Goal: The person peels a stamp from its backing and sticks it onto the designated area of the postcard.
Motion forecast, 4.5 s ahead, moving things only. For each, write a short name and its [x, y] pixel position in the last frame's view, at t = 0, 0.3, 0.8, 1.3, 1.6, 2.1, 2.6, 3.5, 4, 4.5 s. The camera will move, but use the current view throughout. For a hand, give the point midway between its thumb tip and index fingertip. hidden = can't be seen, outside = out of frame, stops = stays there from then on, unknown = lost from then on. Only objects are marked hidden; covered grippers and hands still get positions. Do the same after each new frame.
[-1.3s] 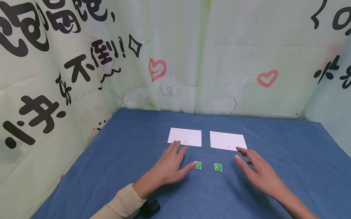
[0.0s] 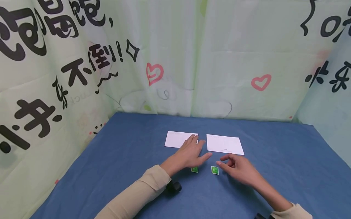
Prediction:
green postage stamp: [215, 170] [215, 170] [215, 170] [215, 170] [215, 170] [215, 170] [216, 166] [219, 163] stops
right hand: [222, 161] [219, 164] [220, 168] [220, 169] [220, 168] [221, 167] [223, 166] [226, 167] [223, 170] [222, 171]

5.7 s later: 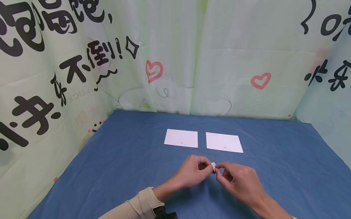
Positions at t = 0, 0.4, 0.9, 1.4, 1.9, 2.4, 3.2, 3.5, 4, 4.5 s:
green postage stamp: [213, 165] [214, 167] [214, 167] [211, 165] [213, 166] [213, 169] [216, 170] [220, 166] [226, 161] [229, 156]
small white stamp backing paper: hidden hidden [219, 167] [220, 176] [221, 187] stops
left hand: [218, 168] [218, 169] [217, 170] [213, 167] [214, 169] [216, 171] [217, 172] [217, 170] [214, 165] [217, 156]
right hand: [221, 169] [221, 171] [226, 167] [232, 167] [227, 169] [220, 174] [221, 171] [227, 169] [232, 163] [235, 158]

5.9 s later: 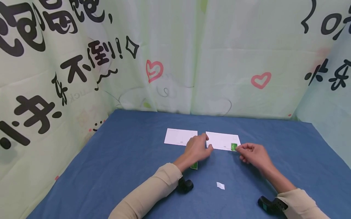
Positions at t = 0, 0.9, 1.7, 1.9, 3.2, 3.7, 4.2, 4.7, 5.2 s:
green postage stamp: [234, 147] [235, 142] [236, 139] [236, 139] [235, 137] [235, 137] [235, 138] hidden hidden
right hand: [240, 148] [240, 145] [241, 142] [241, 142] [241, 142] [242, 141] [240, 137] [234, 140] [233, 140]

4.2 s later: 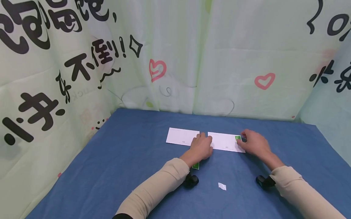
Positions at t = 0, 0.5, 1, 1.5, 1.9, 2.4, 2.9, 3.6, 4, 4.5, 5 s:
left hand: [215, 144] [215, 144] [215, 144] [215, 146] [215, 146] [215, 145] [214, 143] [198, 144] [185, 143] [177, 142] [175, 142]
right hand: [242, 138] [236, 141] [236, 141] [236, 144] [236, 145] [237, 144] [244, 138] [234, 144] [222, 147] [209, 149] [201, 159]

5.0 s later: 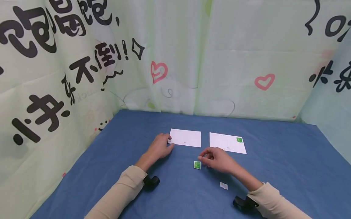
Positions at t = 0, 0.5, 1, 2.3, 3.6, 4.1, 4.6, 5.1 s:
green postage stamp: [197, 165] [197, 165] [197, 165] [199, 164] [200, 161] stops
left hand: [177, 142] [176, 143] [176, 143] [187, 149] [203, 161] stops
right hand: [203, 158] [202, 160] [202, 162] [205, 162] [208, 163] [206, 165] [207, 164] [205, 167]

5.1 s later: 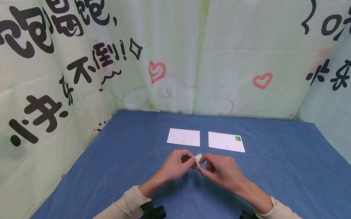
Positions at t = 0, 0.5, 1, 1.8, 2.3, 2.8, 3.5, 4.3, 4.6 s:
green postage stamp: [199, 159] [197, 159] [195, 159] [196, 142] [197, 136] [197, 135] stops
left hand: [200, 160] [201, 161] [197, 158] [179, 140] stops
right hand: [204, 166] [204, 165] [203, 160] [203, 142] [204, 136] [203, 133] stops

